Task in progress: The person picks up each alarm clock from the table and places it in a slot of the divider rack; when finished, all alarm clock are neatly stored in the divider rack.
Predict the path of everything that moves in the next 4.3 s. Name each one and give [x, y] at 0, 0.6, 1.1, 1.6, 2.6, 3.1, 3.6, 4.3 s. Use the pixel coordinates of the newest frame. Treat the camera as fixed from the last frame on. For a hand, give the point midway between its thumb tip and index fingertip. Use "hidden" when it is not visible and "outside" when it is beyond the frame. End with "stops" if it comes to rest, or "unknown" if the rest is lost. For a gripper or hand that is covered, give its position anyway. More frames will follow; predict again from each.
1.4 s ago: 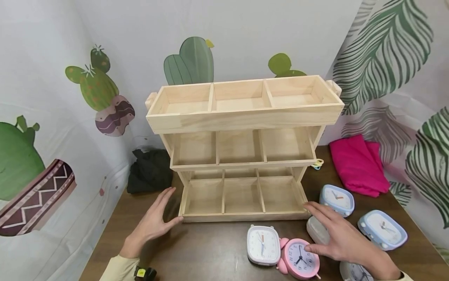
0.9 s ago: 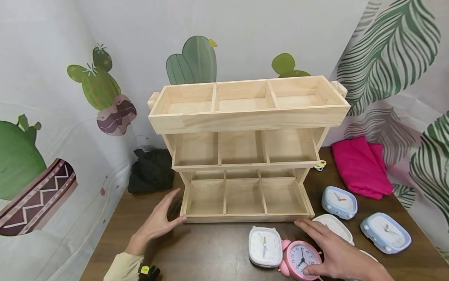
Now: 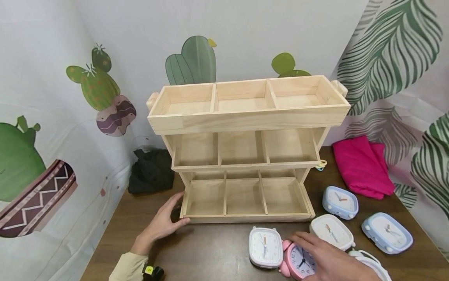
pink twin-bell alarm clock: [302, 260] [302, 260] [306, 259] [307, 259] [306, 242] [303, 225] [299, 210] [293, 199]
right hand: [293, 262] [292, 263] [294, 263] [298, 260] [300, 244] [296, 227] [294, 213] [289, 200]

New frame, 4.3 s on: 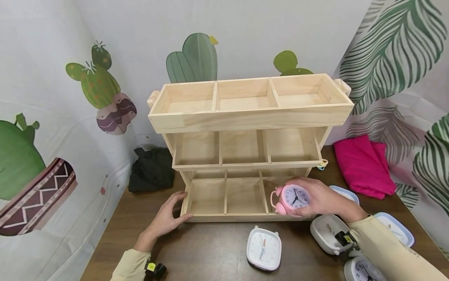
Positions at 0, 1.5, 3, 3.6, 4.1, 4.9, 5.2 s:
pink twin-bell alarm clock: [295, 198] [287, 195] stops
right hand: [290, 200] [283, 199] [283, 202] [281, 202] [281, 202] [277, 222] [275, 230]

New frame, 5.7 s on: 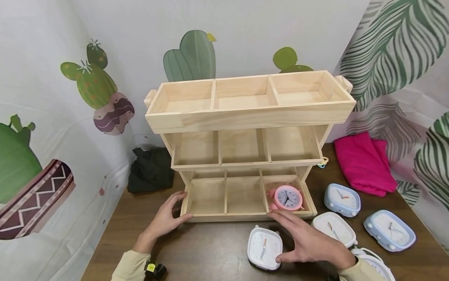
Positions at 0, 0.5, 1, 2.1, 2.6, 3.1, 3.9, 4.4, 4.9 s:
white square alarm clock: [265, 248] [265, 248] [265, 248] [265, 250] [263, 244] [259, 237] [253, 217] [250, 204] [247, 198]
right hand: [272, 238] [270, 242] [266, 248] [263, 252] [262, 247] [259, 239] [254, 219] [251, 206] [248, 199]

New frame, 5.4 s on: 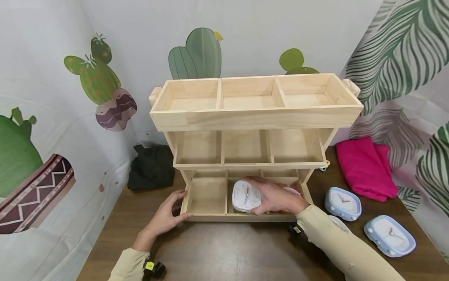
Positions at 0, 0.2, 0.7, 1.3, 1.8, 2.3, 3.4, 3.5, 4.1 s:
right hand: [247, 198] [246, 196] [246, 199] [244, 199] [245, 200] [245, 201] [252, 199] [256, 199] [275, 206]

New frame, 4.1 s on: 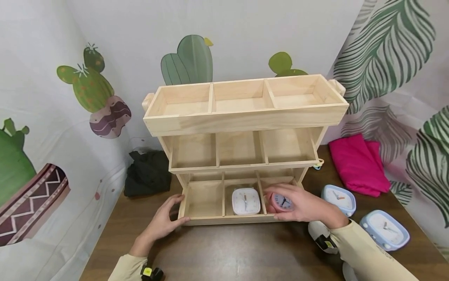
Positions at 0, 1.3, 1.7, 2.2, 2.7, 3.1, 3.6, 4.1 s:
right hand: [271, 205] [316, 218] [323, 224] [325, 228] [324, 229] [324, 233] stops

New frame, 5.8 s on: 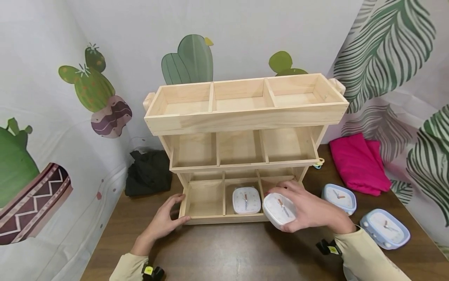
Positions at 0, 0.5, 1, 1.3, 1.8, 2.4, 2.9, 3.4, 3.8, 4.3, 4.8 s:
white square alarm clock: [280, 210] [255, 202] [235, 199] [224, 197] [210, 197] [201, 198] stops
right hand: [276, 213] [252, 205] [232, 201] [221, 199] [206, 199] [198, 198] stops

